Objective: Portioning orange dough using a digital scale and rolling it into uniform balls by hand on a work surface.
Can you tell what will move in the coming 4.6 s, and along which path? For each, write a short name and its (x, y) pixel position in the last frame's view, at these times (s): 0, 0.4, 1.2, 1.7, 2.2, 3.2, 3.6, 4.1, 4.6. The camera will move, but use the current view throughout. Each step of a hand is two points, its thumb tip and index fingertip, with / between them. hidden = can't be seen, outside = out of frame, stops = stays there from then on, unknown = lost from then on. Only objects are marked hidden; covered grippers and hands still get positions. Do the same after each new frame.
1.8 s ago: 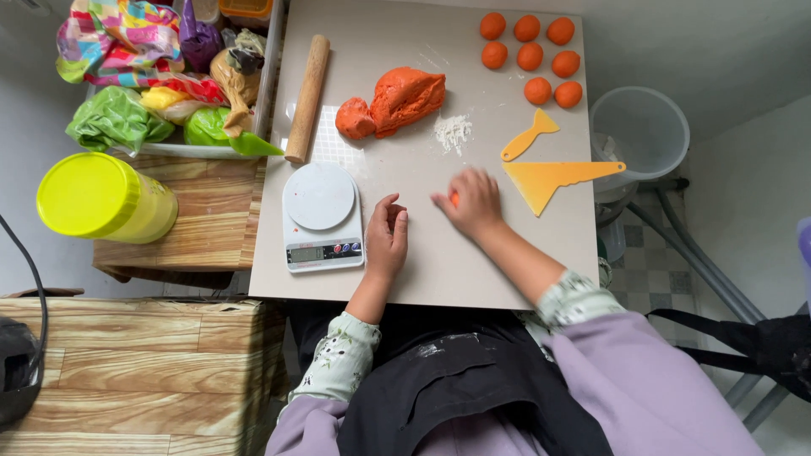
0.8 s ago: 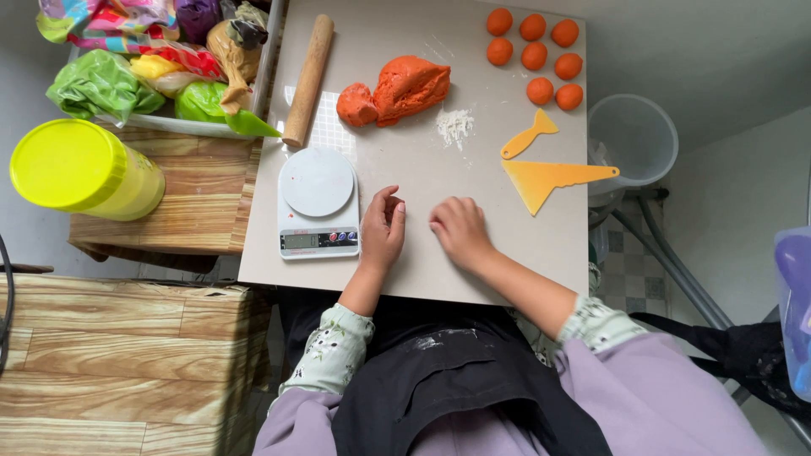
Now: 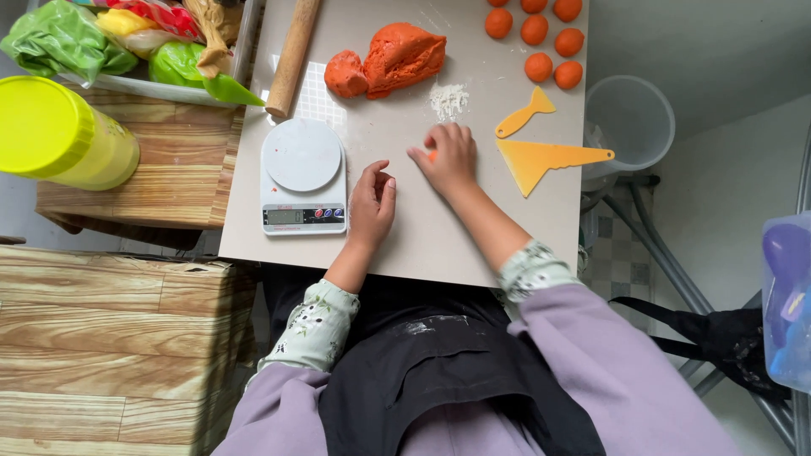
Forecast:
orange dough ball: (435, 156) (442, 179) (409, 148) (424, 160) (434, 184) (429, 193) (424, 202) (410, 201) (415, 187)
left hand: (390, 181)/(388, 164) (389, 180)/(388, 162) (389, 182)/(387, 164) (387, 183)/(387, 165) (444, 206)/(422, 166) (451, 200)/(420, 145) (413, 171)/(445, 187) (413, 179)/(421, 158) (401, 174)/(415, 161)
right hand: (410, 153)/(430, 147) (428, 190)/(435, 168) (380, 154)/(400, 118) (397, 163)/(422, 145) (455, 152)/(427, 164) (442, 199)/(423, 187) (433, 205)/(423, 192) (479, 184)/(457, 181) (464, 188)/(463, 198)

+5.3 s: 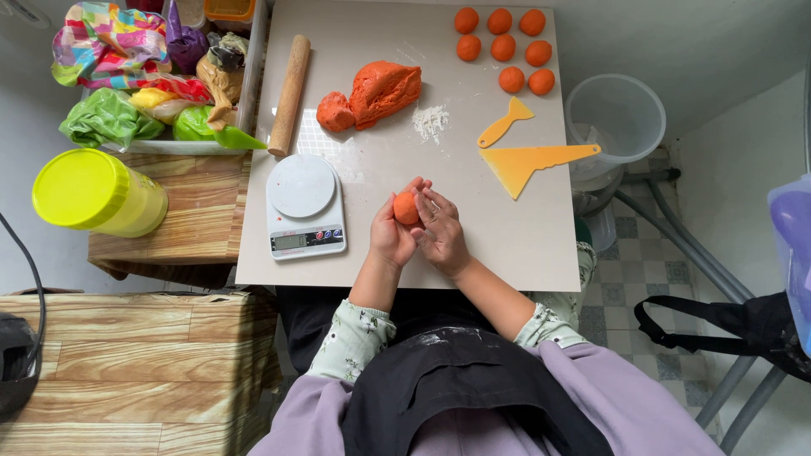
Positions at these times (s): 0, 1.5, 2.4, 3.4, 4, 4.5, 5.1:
orange dough ball: (407, 208) (464, 83) stops
small yellow scraper: (506, 122) (506, 122) (495, 125) (497, 105) (460, 95) (411, 167) (398, 172)
small orange dough chunk: (335, 111) (335, 111) (335, 111) (373, 131) (398, 176) (396, 180) (393, 180)
left hand: (396, 195)/(418, 180) (363, 178)/(412, 167) (384, 182)/(412, 175) (377, 139)/(352, 103) (403, 194)/(385, 175) (407, 197)/(370, 169) (419, 202)/(380, 168)
right hand: (411, 233)/(415, 196) (452, 97)/(465, 71) (492, 125)/(494, 120) (505, 96)/(525, 72) (469, 84)/(477, 71) (405, 155)/(411, 152) (391, 173)/(395, 173)

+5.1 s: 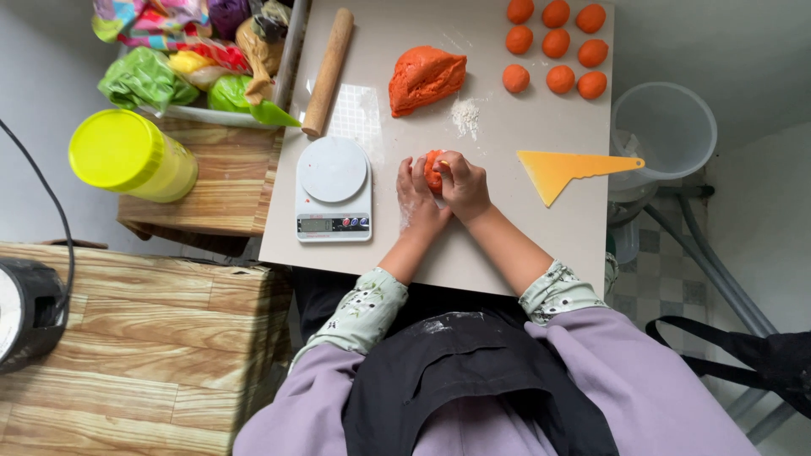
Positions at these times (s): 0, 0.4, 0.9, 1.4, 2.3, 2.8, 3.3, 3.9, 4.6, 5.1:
small yellow scraper: (442, 165) (471, 186) (428, 155) (433, 156) (453, 206) (460, 215) (429, 164) (411, 178) (446, 191) (445, 193)
small orange dough chunk: (433, 171) (434, 174) (418, 183) (420, 184) (436, 171) (436, 171) (418, 172) (418, 172) (430, 170) (430, 170)
left hand: (457, 196)/(423, 157) (442, 198)/(406, 164) (429, 198)/(406, 166) (431, 201)/(405, 166) (399, 185)/(386, 153) (414, 182)/(402, 154) (420, 183)/(409, 162) (425, 185)/(416, 178) (342, 177)/(317, 161) (295, 165)/(277, 148)
right hand: (435, 165)/(439, 165) (484, 164)/(488, 164) (427, 142)/(427, 143) (433, 146)/(432, 146) (449, 201)/(448, 201) (453, 222)/(448, 211) (458, 143)/(432, 151) (434, 157)/(418, 172) (458, 187)/(444, 195) (470, 173)/(450, 186)

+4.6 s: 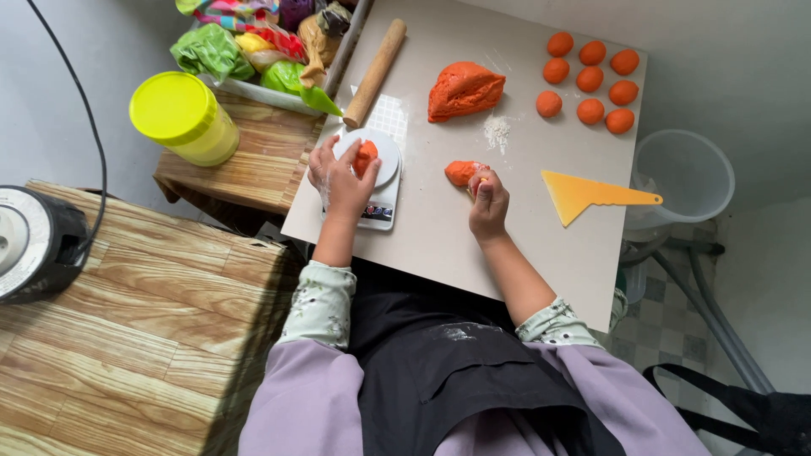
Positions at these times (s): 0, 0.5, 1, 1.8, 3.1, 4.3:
small yellow scraper: (478, 187) (476, 189) (474, 195) (445, 154) (456, 183) (463, 180)
left hand: (379, 163)/(359, 145) (342, 141)/(328, 123) (356, 151)/(346, 134) (438, 187)/(431, 171) (450, 203)/(446, 201) (333, 155)/(317, 142)
right hand: (490, 184)/(474, 192) (503, 174)/(480, 185) (499, 178)/(478, 188) (459, 137)/(445, 145) (476, 173)/(457, 181) (478, 178)/(460, 184)

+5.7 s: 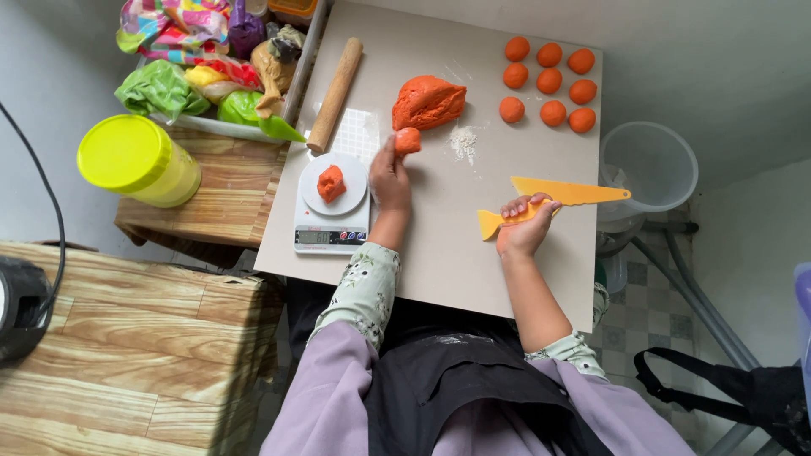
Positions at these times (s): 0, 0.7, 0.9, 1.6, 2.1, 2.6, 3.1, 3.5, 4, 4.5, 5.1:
small yellow scraper: (513, 218) (499, 152) (506, 152) (506, 147) (499, 176) (547, 171) (550, 176) stops
orange dough portion: (331, 184) (331, 184) (331, 184) (387, 185) (457, 199) (451, 209) (462, 208) (470, 208) (449, 232) (465, 223) (467, 215)
left hand: (398, 155)/(393, 135) (430, 181)/(432, 155) (366, 183)/(366, 170) (379, 168)/(390, 163) (446, 174)/(466, 180) (444, 178)/(456, 214) (427, 174)/(491, 204) (422, 187)/(454, 191) (451, 187)/(439, 215) (402, 194)/(443, 199) (415, 203)/(484, 207)
right hand: (560, 202)/(534, 203) (532, 144)/(526, 143) (539, 144)/(534, 143) (536, 144)/(533, 143) (511, 167)/(509, 165) (560, 176)/(579, 171) (457, 241)/(450, 207) (498, 181)/(474, 211) (455, 217)/(448, 209) (455, 214)/(449, 200) (477, 185)/(465, 196)

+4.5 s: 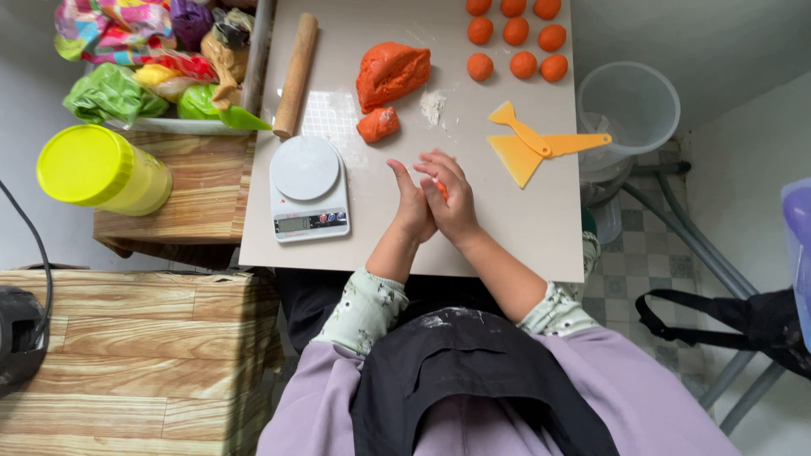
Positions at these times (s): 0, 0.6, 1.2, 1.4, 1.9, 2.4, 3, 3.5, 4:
orange dough portion: (440, 189) (440, 179) (441, 169) (444, 171) (450, 177) (426, 186) (410, 182) (438, 180) (422, 192)
left hand: (368, 167)/(413, 166) (383, 174)/(454, 168) (455, 171)/(447, 145) (446, 167)/(428, 187) (442, 166)/(422, 149) (371, 162)/(420, 175) (386, 158)/(407, 183) (452, 167)/(444, 166) (373, 164)/(421, 185)
right hand: (422, 178)/(416, 166) (444, 146)/(435, 159) (494, 159)/(450, 157) (509, 158)/(483, 138) (457, 170)/(440, 158) (443, 192)/(451, 160) (507, 158)/(440, 158) (458, 177)/(441, 177) (422, 212)/(435, 194)

